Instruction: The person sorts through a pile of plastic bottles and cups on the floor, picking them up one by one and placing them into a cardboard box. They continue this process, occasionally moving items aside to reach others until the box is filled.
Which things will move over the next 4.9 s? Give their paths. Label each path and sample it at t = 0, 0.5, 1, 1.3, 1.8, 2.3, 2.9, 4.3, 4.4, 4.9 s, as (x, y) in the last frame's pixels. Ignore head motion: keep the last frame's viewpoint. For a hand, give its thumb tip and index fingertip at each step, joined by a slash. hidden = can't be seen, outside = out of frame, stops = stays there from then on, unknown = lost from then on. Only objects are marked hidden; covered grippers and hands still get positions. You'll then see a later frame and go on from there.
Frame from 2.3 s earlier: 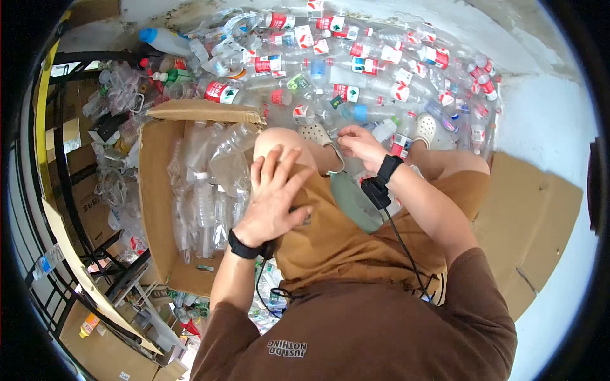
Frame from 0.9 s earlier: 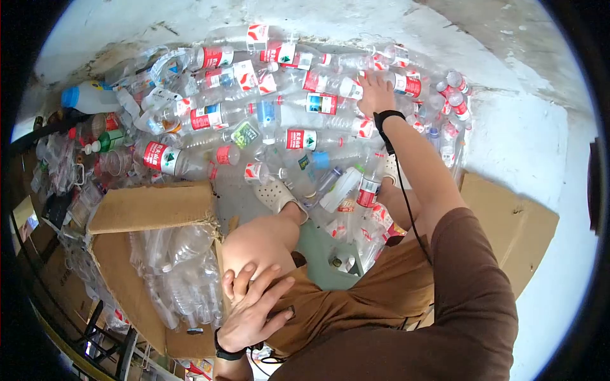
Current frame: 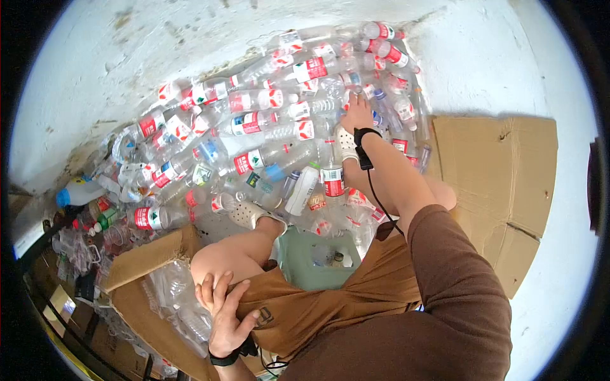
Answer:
clear unlabeled plastic bottle: hidden hidden hidden (386, 89) (308, 370) (166, 336) (152, 295) hidden hidden hidden
left hand: (259, 316)/(245, 287) (257, 309)/(247, 283) (256, 306)/(244, 281) (263, 312)/(251, 287) outside/(261, 372) (181, 349)/(176, 348) (159, 309)/(155, 309) (239, 312)/(230, 297) (240, 312)/(231, 297) (240, 300)/(231, 284)
right hand: (344, 115)/(352, 94) (353, 85)/(365, 64) (363, 74)/(380, 58) (422, 101)/(413, 80) (345, 366)/(340, 343) (353, 337)/(333, 313) (357, 321)/(341, 307) (466, 244)/(456, 222) (467, 220)/(457, 200) (400, 145)/(401, 139)

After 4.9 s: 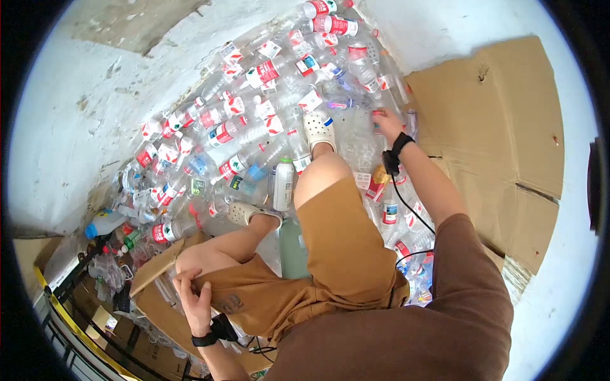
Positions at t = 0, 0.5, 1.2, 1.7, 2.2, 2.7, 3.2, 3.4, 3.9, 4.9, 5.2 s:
clear water bottle with red label: (357, 55) (357, 55) (357, 55) (349, 52) (348, 80) stops
left hand: (207, 287)/(198, 273) (204, 279)/(195, 264) (204, 278)/(194, 263) (207, 271)/(196, 255) (210, 283)/(199, 266) (212, 298)/(203, 282) stops
right hand: (372, 117)/(376, 110) (348, 86)/(358, 68) (366, 99)/(365, 86) (344, 62)/(349, 51) (400, 153)/(400, 146) (436, 224)/(433, 221) (425, 262)/(421, 261) (413, 265)/(409, 264) (386, 239)/(384, 232) (395, 232)/(394, 219) (374, 235)/(369, 224)

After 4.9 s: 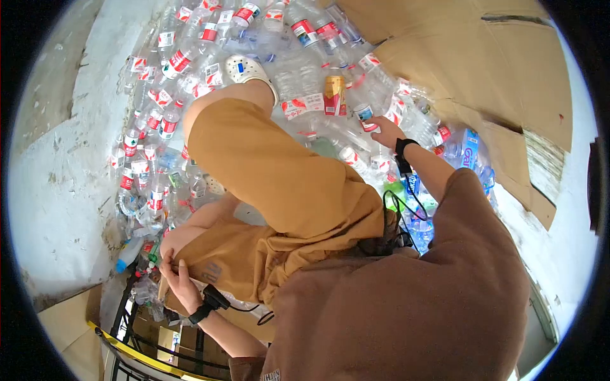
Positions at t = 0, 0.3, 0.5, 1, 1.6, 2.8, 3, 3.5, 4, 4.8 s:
clear bottle with white cap and barcode: hidden hidden (329, 129) (334, 128) (258, 161) (215, 306) (221, 303) (217, 304) (213, 305) (211, 303)
left hand: (181, 263)/(171, 251) (184, 267)/(173, 255) (181, 265)/(171, 253) (178, 256)/(167, 243) (193, 296)/(168, 275) (228, 309)/(227, 314) (235, 304)/(236, 309) (228, 306)/(227, 315) (220, 303)/(215, 309) (218, 298)/(213, 304)
right hand: (372, 137)/(365, 123) (353, 150)/(345, 140) (343, 146)/(335, 138) (357, 144)/(340, 138) (339, 188)/(285, 108) outside outside outside outside outside

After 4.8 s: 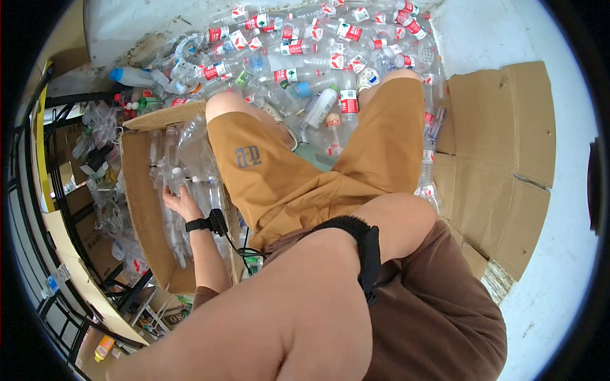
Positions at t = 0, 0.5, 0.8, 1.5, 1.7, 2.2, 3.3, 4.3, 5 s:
open cardboard box: (176, 195) (176, 195) (178, 193) (179, 225) (185, 235) (183, 233) (185, 232) (180, 222) (182, 223)
left hand: (181, 185)/(166, 186) (182, 139)/(169, 121) (196, 111)/(200, 104) (179, 210)/(182, 203) (192, 217)/(194, 211) (193, 206)/(196, 197) (197, 192)/(200, 187) (191, 171)/(195, 173) (205, 183)/(199, 183)
right hand: (237, 378)/(134, 363) (327, 123)/(298, 105) (358, 114)/(345, 100) (340, 108)/(330, 96) (334, 106)/(324, 96) (332, 101)/(322, 91) (395, 72)/(384, 59) (419, 78)/(409, 63) (420, 80)/(409, 64)

